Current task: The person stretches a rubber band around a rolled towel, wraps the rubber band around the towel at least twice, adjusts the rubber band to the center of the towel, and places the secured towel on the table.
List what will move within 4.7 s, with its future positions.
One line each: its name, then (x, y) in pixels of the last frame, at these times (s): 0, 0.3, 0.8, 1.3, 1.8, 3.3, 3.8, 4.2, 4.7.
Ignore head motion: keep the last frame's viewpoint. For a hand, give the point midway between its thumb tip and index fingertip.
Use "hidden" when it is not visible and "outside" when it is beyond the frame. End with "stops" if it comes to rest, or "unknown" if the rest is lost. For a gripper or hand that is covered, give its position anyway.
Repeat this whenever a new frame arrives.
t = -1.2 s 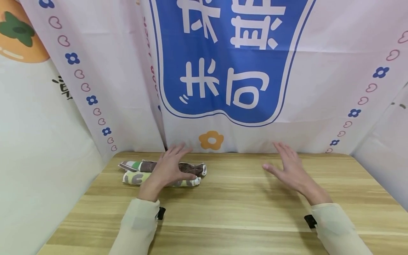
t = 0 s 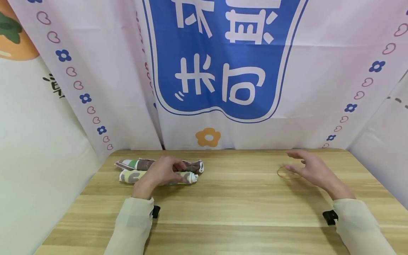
yellow and gray patterned rolled towel: (159, 177) (159, 177) (158, 181) (158, 181) (158, 182) (178, 177) (185, 176) (190, 176) (197, 177)
thin yellow rubber band: (285, 171) (285, 171) (286, 172) (286, 172) (286, 172) (275, 161) (265, 159) (255, 158) (251, 161)
left hand: (180, 176) (178, 176) (180, 180) (180, 180) (179, 180) (198, 170) (204, 164) (206, 164) (214, 166)
right hand: (280, 160) (283, 164) (282, 170) (282, 172) (284, 170) (274, 149) (261, 147) (251, 147) (245, 150)

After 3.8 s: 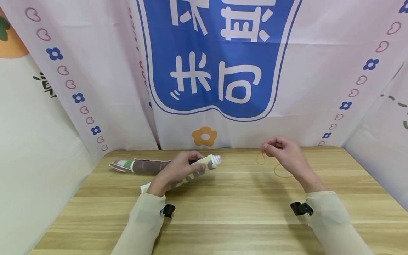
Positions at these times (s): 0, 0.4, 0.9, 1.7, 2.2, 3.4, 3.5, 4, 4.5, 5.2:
yellow and gray patterned rolled towel: (182, 176) (187, 176) (194, 177) (201, 177) (203, 178) (203, 172) (204, 172) (203, 172) (203, 173) (202, 168)
thin yellow rubber band: (261, 157) (252, 157) (247, 159) (239, 163) (238, 166) (225, 151) (225, 151) (220, 156) (219, 156) (226, 156)
left hand: (200, 164) (203, 164) (211, 166) (219, 169) (222, 165) (210, 149) (211, 148) (211, 146) (209, 149) (209, 150)
right hand: (257, 146) (248, 146) (242, 148) (232, 154) (228, 158) (225, 160) (225, 159) (219, 164) (219, 164) (231, 159)

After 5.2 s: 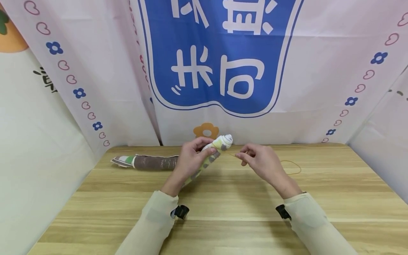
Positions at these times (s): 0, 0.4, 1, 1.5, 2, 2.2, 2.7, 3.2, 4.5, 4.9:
thin yellow rubber band: (228, 153) (231, 155) (228, 157) (221, 159) (220, 157) (223, 156) (223, 152) (225, 149) (226, 149) (228, 152)
right hand: (232, 156) (235, 160) (226, 173) (217, 171) (213, 162) (215, 158) (217, 153) (222, 150) stops

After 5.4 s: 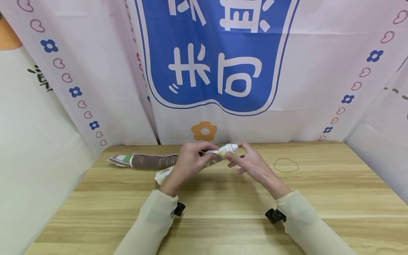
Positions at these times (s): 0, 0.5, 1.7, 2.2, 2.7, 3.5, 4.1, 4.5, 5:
yellow and gray patterned rolled towel: (197, 164) (198, 167) (203, 163) (203, 162) (201, 163) (207, 168) (205, 167) (206, 167) (200, 163)
thin yellow rubber band: (229, 154) (226, 162) (228, 162) (226, 156) (221, 151) (224, 148) (227, 149) (230, 154) (220, 153)
left hand: (213, 153) (219, 159) (213, 154) (212, 148) (210, 144) (216, 145) (214, 144) (214, 144) (206, 139)
right hand: (222, 147) (218, 162) (221, 159) (219, 155) (216, 158) (221, 154) (230, 157) (232, 166) (218, 174)

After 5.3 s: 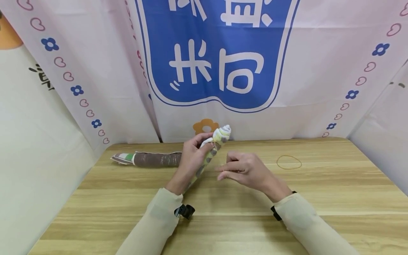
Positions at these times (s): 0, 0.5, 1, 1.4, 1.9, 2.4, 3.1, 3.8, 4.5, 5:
yellow and gray patterned rolled towel: (203, 162) (200, 160) (198, 159) (199, 158) (203, 159) (204, 159) (201, 163) (202, 166) (203, 169) (206, 170)
thin yellow rubber band: (217, 154) (219, 149) (222, 148) (222, 146) (224, 145) (227, 146) (232, 148) (231, 157) (232, 163) (232, 164)
left hand: (208, 139) (205, 137) (202, 136) (202, 135) (210, 138) (214, 141) (217, 149) (222, 157) (224, 159) (221, 161)
right hand: (212, 175) (214, 154) (217, 148) (219, 145) (223, 147) (223, 146) (227, 144) (223, 153) (221, 163) (223, 164)

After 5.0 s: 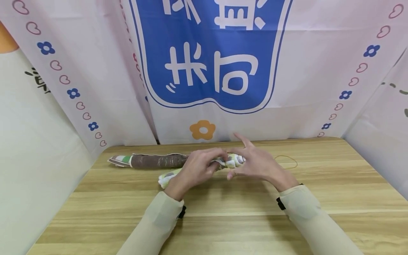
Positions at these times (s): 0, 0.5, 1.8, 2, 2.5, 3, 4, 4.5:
yellow and gray patterned rolled towel: (203, 171) (207, 168) (207, 169) (208, 170) (209, 173) (214, 178) (213, 181) (213, 184)
thin yellow rubber band: (228, 164) (230, 160) (221, 148) (224, 145) (225, 144) (226, 144) (224, 149) (226, 153)
left hand: (217, 161) (216, 155) (211, 146) (213, 145) (217, 148) (216, 145) (216, 149) (217, 152)
right hand: (219, 164) (224, 156) (216, 155) (217, 151) (221, 146) (222, 144) (221, 149) (223, 154)

